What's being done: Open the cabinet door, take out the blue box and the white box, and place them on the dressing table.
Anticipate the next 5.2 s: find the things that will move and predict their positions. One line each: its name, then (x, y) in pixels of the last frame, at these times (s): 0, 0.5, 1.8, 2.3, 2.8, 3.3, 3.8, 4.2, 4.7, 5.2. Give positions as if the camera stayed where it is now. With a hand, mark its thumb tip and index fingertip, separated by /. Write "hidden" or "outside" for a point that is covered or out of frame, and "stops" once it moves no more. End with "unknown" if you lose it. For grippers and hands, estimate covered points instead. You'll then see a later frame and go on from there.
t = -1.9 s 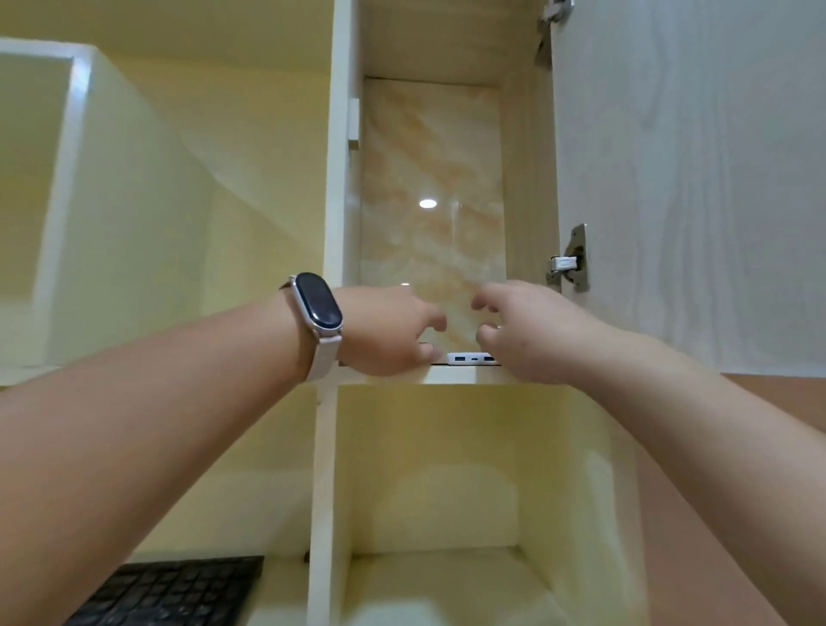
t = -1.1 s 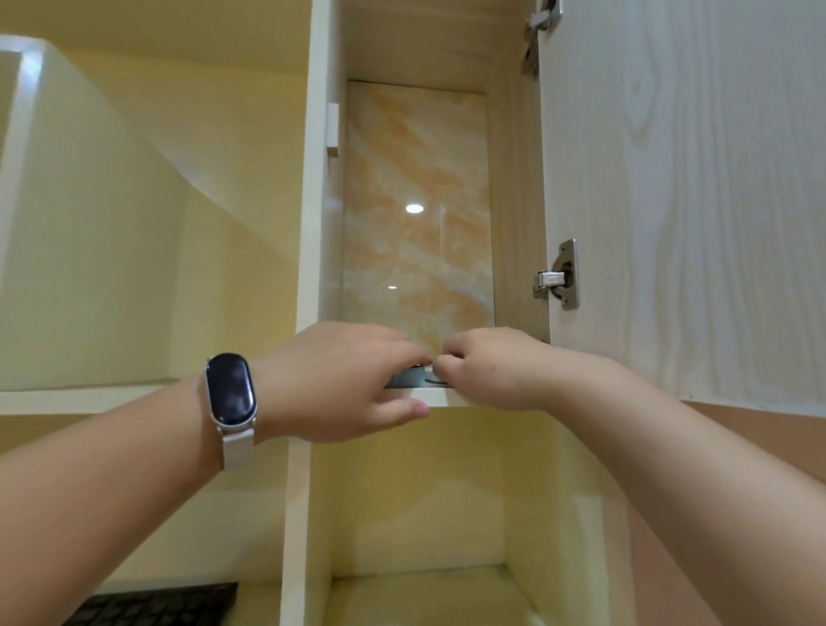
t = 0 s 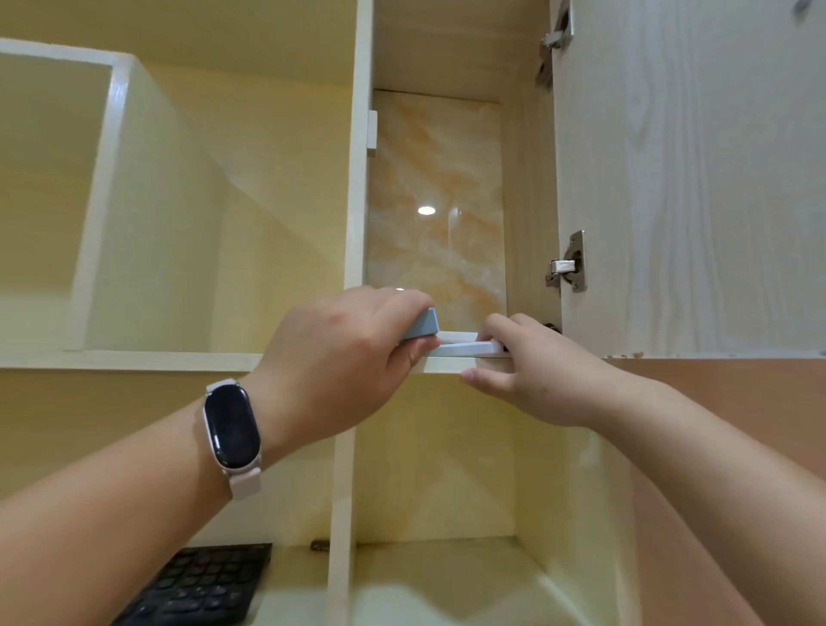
light blue box: (421, 324) (404, 316) (471, 494) outside hidden hidden hidden hidden hidden hidden
white box-shaped power bank: (465, 348) (483, 328) (615, 523) outside hidden hidden hidden hidden hidden hidden
left hand: (426, 327)/(415, 310) (382, 343)/(371, 307) (467, 555)/(454, 538) outside unknown
right hand: (461, 368)/(483, 355) (491, 318)/(522, 329) (592, 530)/(626, 507) outside unknown

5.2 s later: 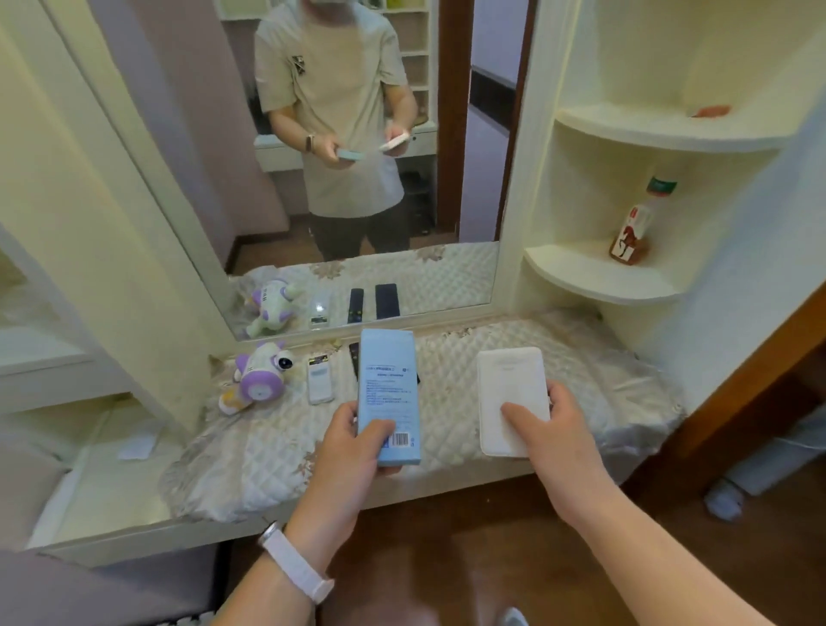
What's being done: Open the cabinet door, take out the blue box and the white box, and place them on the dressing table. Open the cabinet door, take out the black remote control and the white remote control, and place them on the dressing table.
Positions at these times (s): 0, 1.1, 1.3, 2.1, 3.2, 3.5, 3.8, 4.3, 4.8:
light blue box: (388, 395) (433, 359) (430, 359) (432, 359) (427, 356) (427, 356) (427, 356) hidden hidden
white box-shaped power bank: (514, 401) (509, 332) (490, 335) (464, 339) (473, 344) (473, 344) hidden hidden hidden
left hand: (386, 422)/(384, 408) (440, 362)/(436, 357) (435, 359)/(431, 356) (433, 355)/(422, 348) (440, 391)/(415, 384) (415, 469)/(383, 456) outside unknown
right hand: (506, 403)/(518, 385) (507, 339)/(511, 329) (490, 342)/(494, 333) (473, 344)/(472, 339) (457, 372)/(436, 367) (436, 431)/(405, 423) outside unknown

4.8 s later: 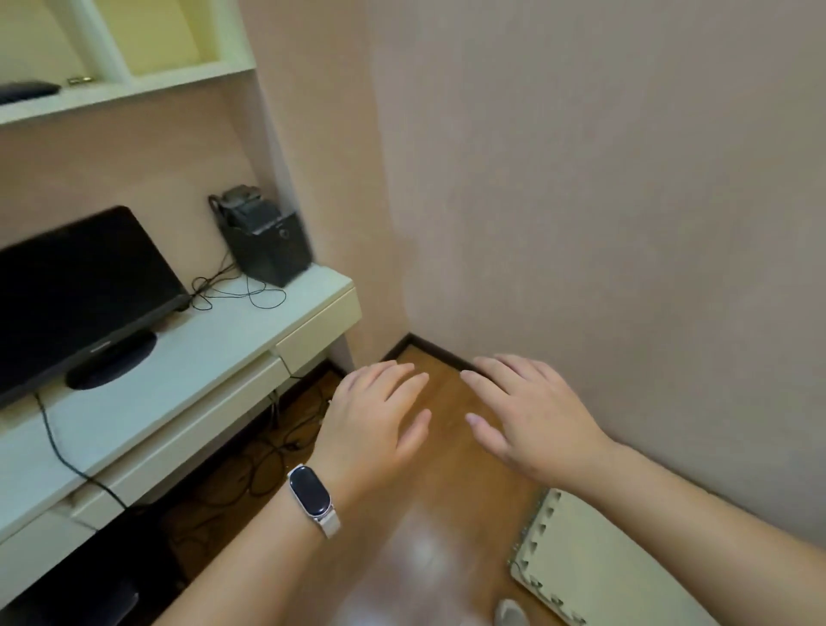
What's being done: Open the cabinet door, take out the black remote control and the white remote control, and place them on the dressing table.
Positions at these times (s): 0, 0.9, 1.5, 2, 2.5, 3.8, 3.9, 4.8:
left hand: (420, 412)/(418, 382) (371, 267)/(364, 248) (245, 198)/(244, 185) (214, 155)/(210, 142) (194, 34)/(184, 23) outside outside outside
right hand: (470, 418)/(471, 380) (411, 253)/(406, 234) (278, 189)/(281, 175) (246, 145)/(249, 135) (225, 34)/(224, 24) outside outside outside

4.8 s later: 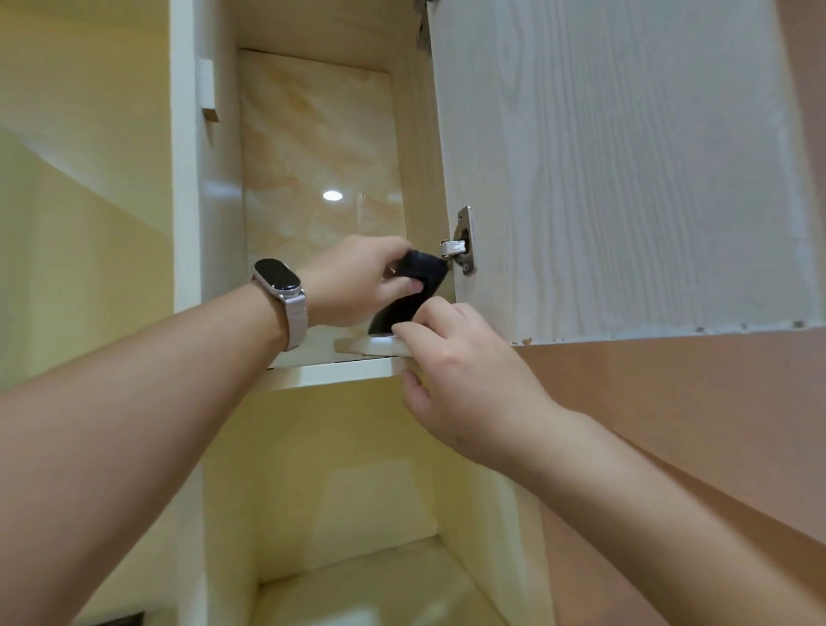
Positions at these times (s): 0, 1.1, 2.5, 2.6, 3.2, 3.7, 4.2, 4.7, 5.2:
long glossy black remote: (408, 292) (389, 420) hidden hidden hidden hidden hidden hidden hidden
white remote with red keypad: (374, 346) (522, 548) hidden hidden hidden hidden hidden hidden hidden
left hand: (417, 281)/(407, 276) (417, 423)/(402, 378) outside unknown
right hand: (415, 373)/(416, 354) (509, 576)/(519, 560) unknown

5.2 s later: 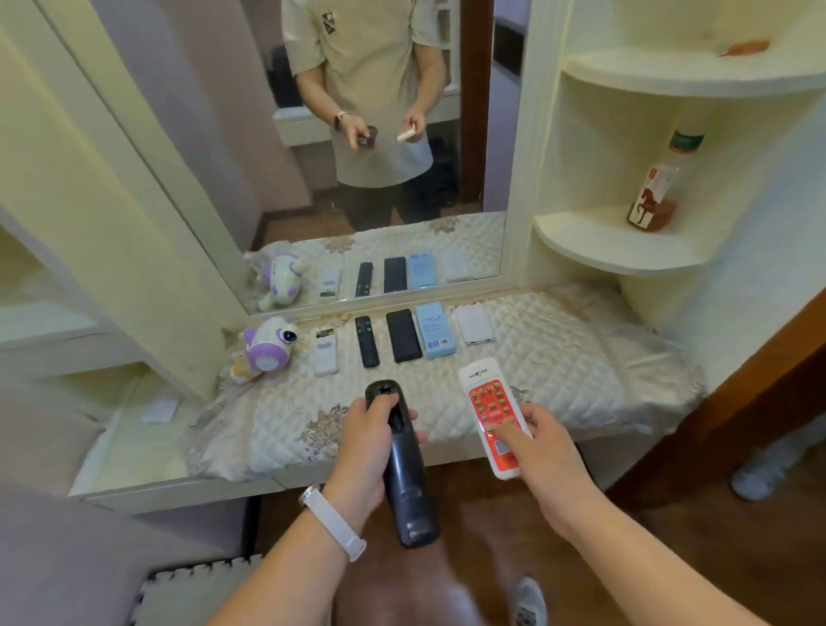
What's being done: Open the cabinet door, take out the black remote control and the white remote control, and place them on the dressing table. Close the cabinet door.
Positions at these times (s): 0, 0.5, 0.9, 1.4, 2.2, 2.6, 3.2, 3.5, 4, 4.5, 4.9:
long glossy black remote: (403, 462) (452, 384) (444, 381) (440, 383) (447, 378) (447, 378) (447, 378) hidden hidden hidden hidden
white remote with red keypad: (496, 417) (521, 367) (491, 361) (472, 368) (477, 356) (487, 358) (487, 358) hidden hidden hidden hidden
left hand: (396, 394)/(397, 397) (437, 345)/(437, 352) (439, 355)/(438, 360) (439, 361)/(441, 366) (433, 369)/(420, 369) (427, 374)/(405, 368) (308, 583)/(269, 562) outside unknown
right hand: (493, 417)/(494, 410) (513, 383)/(516, 375) (491, 376)/(495, 372) (475, 383)/(477, 376) (480, 364)/(484, 361) (455, 351)/(444, 342) (334, 521)/(302, 499) outside unknown

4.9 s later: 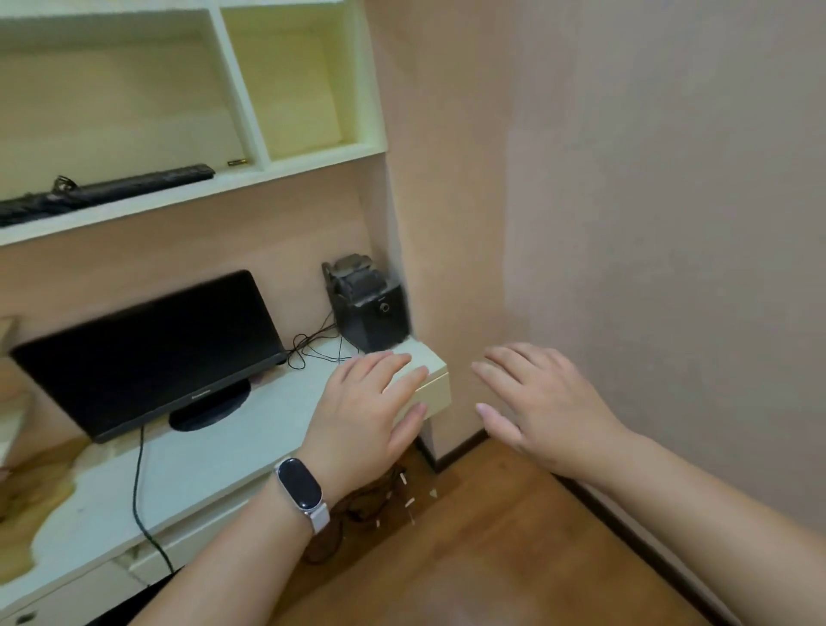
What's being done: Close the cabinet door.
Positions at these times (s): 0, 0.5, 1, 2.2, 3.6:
left hand: (419, 405)/(416, 375) (352, 316)/(352, 295) (303, 242)/(306, 226) (314, 67)/(308, 43) (281, 49)/(283, 26)
right hand: (482, 405)/(484, 371) (390, 314)/(394, 293) (338, 241)/(350, 227) (387, 21)/outside (300, 10)/outside

